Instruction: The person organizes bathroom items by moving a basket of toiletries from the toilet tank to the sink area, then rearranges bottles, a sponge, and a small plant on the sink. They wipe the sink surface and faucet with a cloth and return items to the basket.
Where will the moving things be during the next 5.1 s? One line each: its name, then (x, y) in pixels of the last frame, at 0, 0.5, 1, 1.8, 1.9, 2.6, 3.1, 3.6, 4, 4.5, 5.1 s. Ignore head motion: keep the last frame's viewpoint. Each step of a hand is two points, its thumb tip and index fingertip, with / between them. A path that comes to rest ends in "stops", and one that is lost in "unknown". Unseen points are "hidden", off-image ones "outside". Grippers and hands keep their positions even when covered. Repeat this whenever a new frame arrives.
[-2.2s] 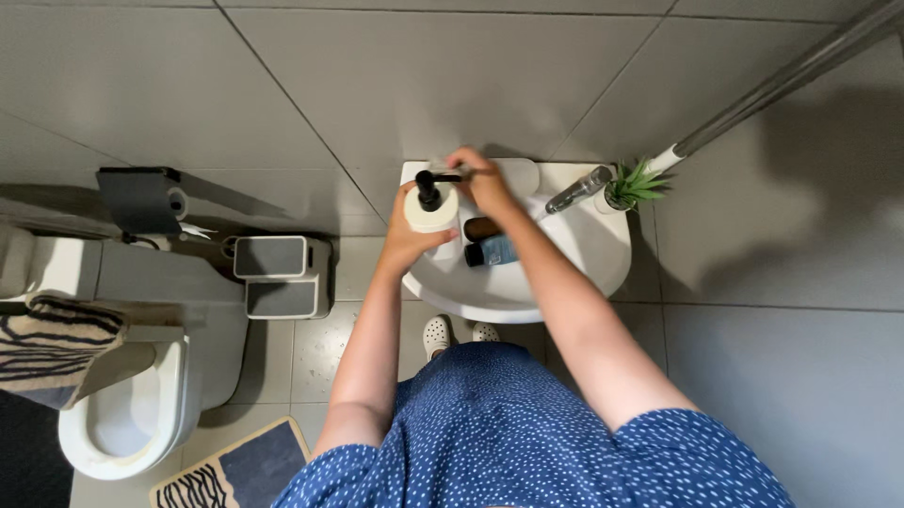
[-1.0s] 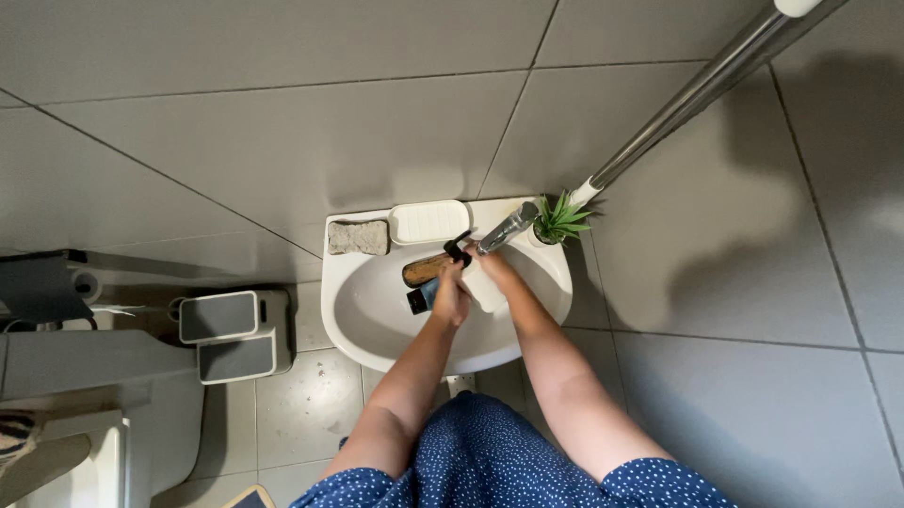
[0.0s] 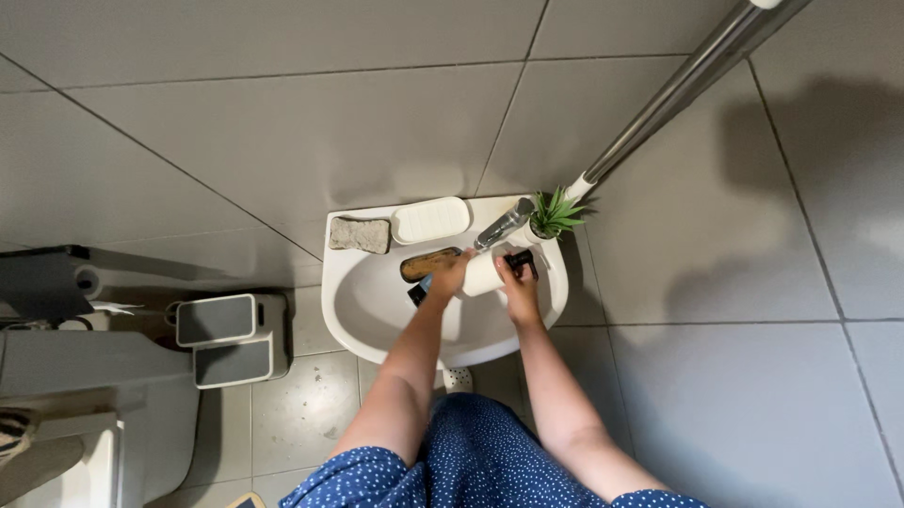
white pump soap dispenser: (486, 271) (501, 269) (469, 272) (465, 279) (464, 281) (422, 256) (444, 218) (460, 224) (439, 232) (298, 277) outside
white soap dish: (431, 220) (431, 220) (431, 220) (431, 220) (431, 220) (431, 220) (418, 228) (455, 271) (427, 284) (317, 307) outside
left hand: (470, 250)/(474, 264) (487, 246)/(482, 238) (466, 231)/(485, 244) (455, 243)/(483, 255) (457, 244)/(477, 243) (427, 231)/(440, 234) (437, 257)/(436, 235) (442, 284)/(442, 266) (417, 295)/(419, 278) (310, 319)/(310, 291) outside
right hand: (500, 262)/(505, 255) (524, 258)/(503, 252) (470, 296)/(469, 269) (464, 236)/(463, 237) (475, 240)/(470, 236) (428, 272)/(433, 220) (438, 225)/(474, 178) (456, 227)/(479, 185) (435, 236)/(458, 186) (317, 272)/(326, 206) outside

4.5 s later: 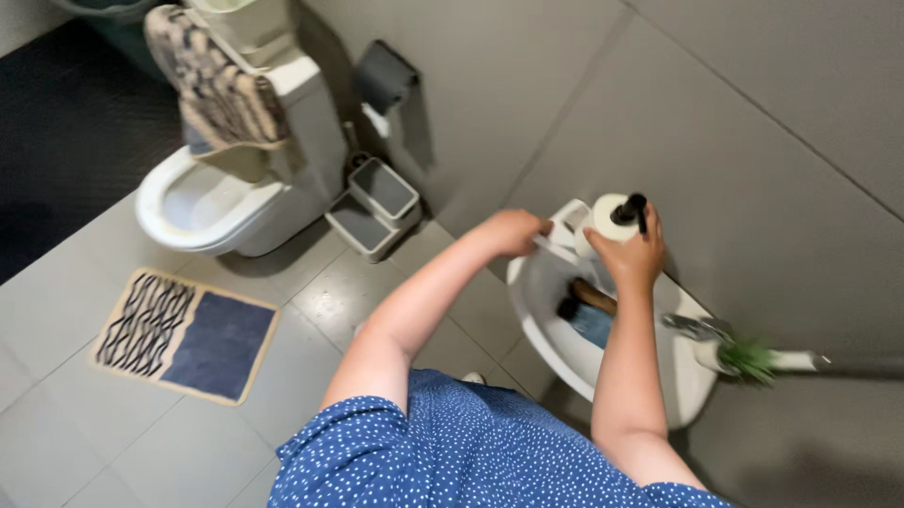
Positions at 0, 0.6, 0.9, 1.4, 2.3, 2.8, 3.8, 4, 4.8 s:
white pump soap dispenser: (610, 222) outside outside outside outside stops
white soap dish: (554, 248) (189, 0) outside outside hidden hidden hidden hidden hidden
blue face wash tube: (588, 320) (588, 320) (588, 320) (588, 320) (588, 320) (588, 320) (588, 320) (599, 317) (579, 283)
left hand: (531, 251)/(547, 235) (181, 16)/(169, 1) outside outside outside outside (544, 290)/(556, 284) (560, 296)/(568, 294) (572, 268)/(576, 259)
right hand: (586, 229)/(641, 199) (241, 10)/outside outside outside (221, 20)/outside outside (560, 331)/(586, 330) (578, 299)/(599, 297) (582, 284)/(598, 285)

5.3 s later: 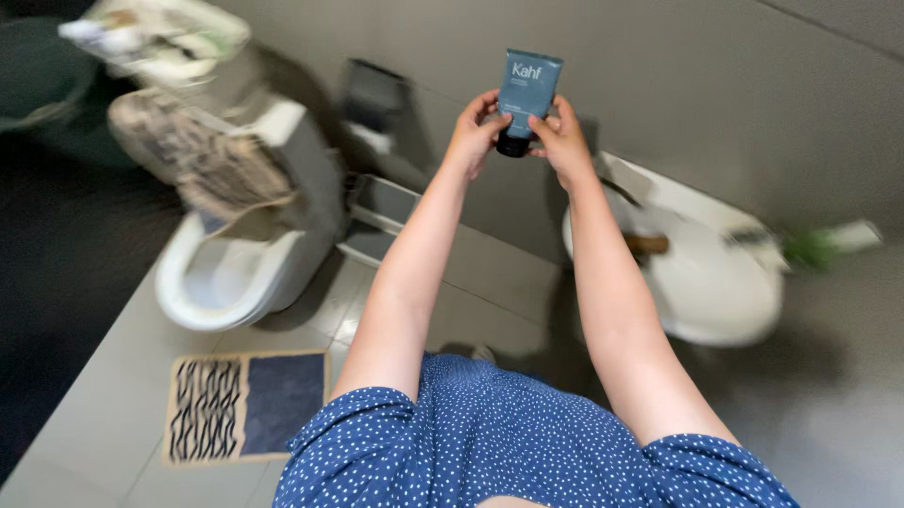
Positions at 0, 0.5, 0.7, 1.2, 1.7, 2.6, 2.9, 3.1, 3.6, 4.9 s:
blue face wash tube: (525, 99) (219, 36) outside (201, 12) (214, 18) (224, 0) hidden hidden hidden hidden
left hand: (507, 118)/(503, 93) (200, 77)/(188, 52) (176, 69)/(163, 39) (188, 29)/outside (186, 22)/outside (542, 175)/(565, 148) (604, 234)/(628, 212) (606, 232)/(629, 212) (647, 200)/(653, 175) (591, 203)/(595, 185)
right hand: (532, 119)/(541, 102) (245, 56)/(246, 43) (220, 14)/outside (228, 32)/(234, 17) (248, 54)/(250, 29) (551, 203)/(577, 181) (633, 292)/(647, 274) (661, 277)/(679, 261) (647, 227)/(658, 221) (614, 199)/(621, 177)

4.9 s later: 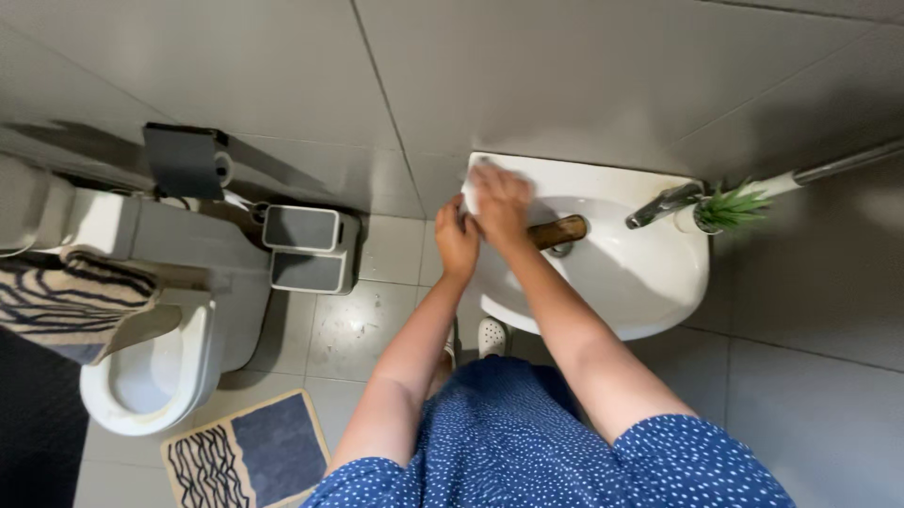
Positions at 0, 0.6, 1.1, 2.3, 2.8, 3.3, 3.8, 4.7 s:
gray sponge: (487, 183) (599, 185) (575, 179) (468, 257) (543, 285) (627, 284) (592, 279) (592, 279)
small potted plant: (720, 212) (720, 212) (720, 212) (720, 212) (720, 212) (720, 212) (636, 185) outside
left hand: (465, 217)/(462, 196) (474, 213)/(474, 193) (507, 206)/(522, 185) (461, 193)/(462, 180) (463, 196)/(458, 173) (714, 237)/(750, 211) (628, 201)/(629, 189) outside
right hand: (494, 200)/(494, 171) (572, 192)/(579, 169) (572, 199)/(573, 179) (472, 255)/(482, 234) (518, 287)/(517, 281) (605, 284)/(613, 265) (637, 224)/(676, 204) outside

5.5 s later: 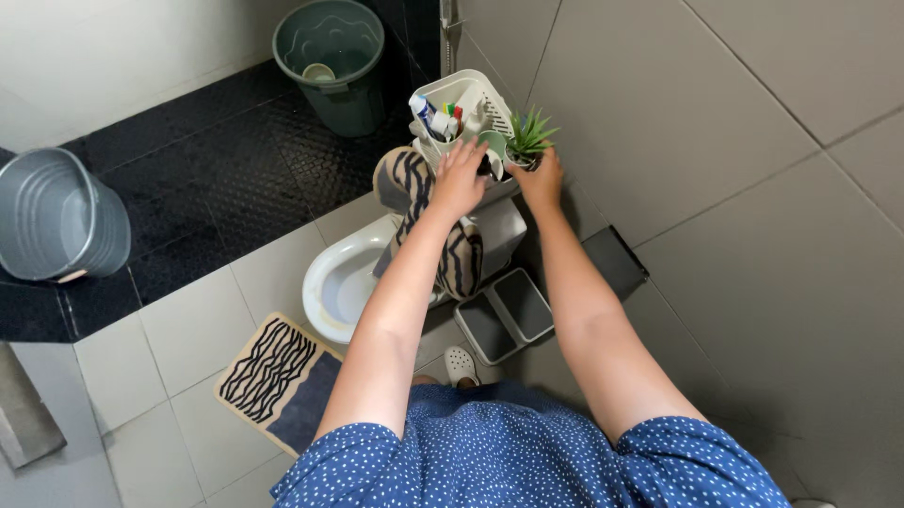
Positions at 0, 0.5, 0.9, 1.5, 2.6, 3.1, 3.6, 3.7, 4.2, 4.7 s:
left hand: (482, 182)/(484, 144) (495, 160)/(507, 136) (620, 268)/(651, 247) outside outside outside outside outside outside outside
right hand: (509, 166)/(535, 142) (518, 189)/(534, 169) (618, 286)/(649, 269) outside outside outside outside outside outside outside

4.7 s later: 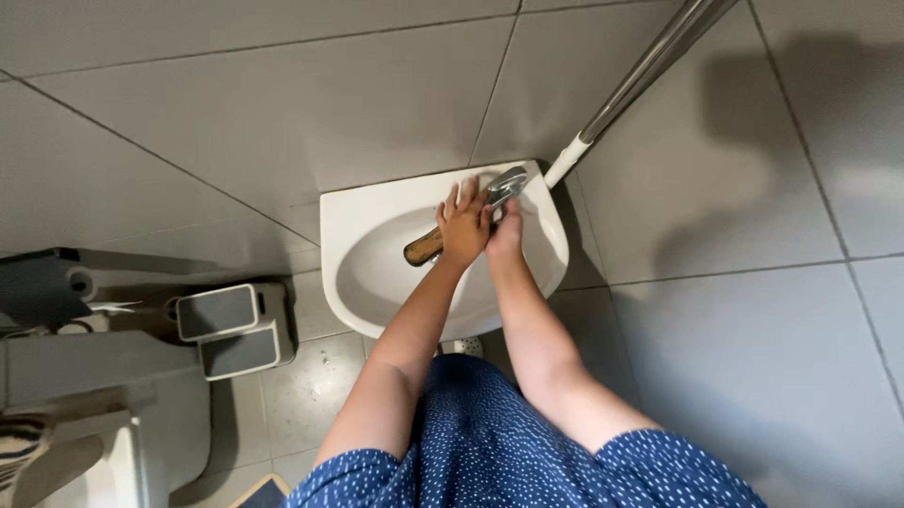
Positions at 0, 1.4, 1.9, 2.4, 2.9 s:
gray sponge: (506, 206) (534, 170) (522, 159) (529, 192) (526, 133)
right hand: (516, 198)/(501, 190) (533, 190)/(530, 175) (496, 156)/(491, 165) (537, 190)/(543, 172) (537, 134)/(555, 129)

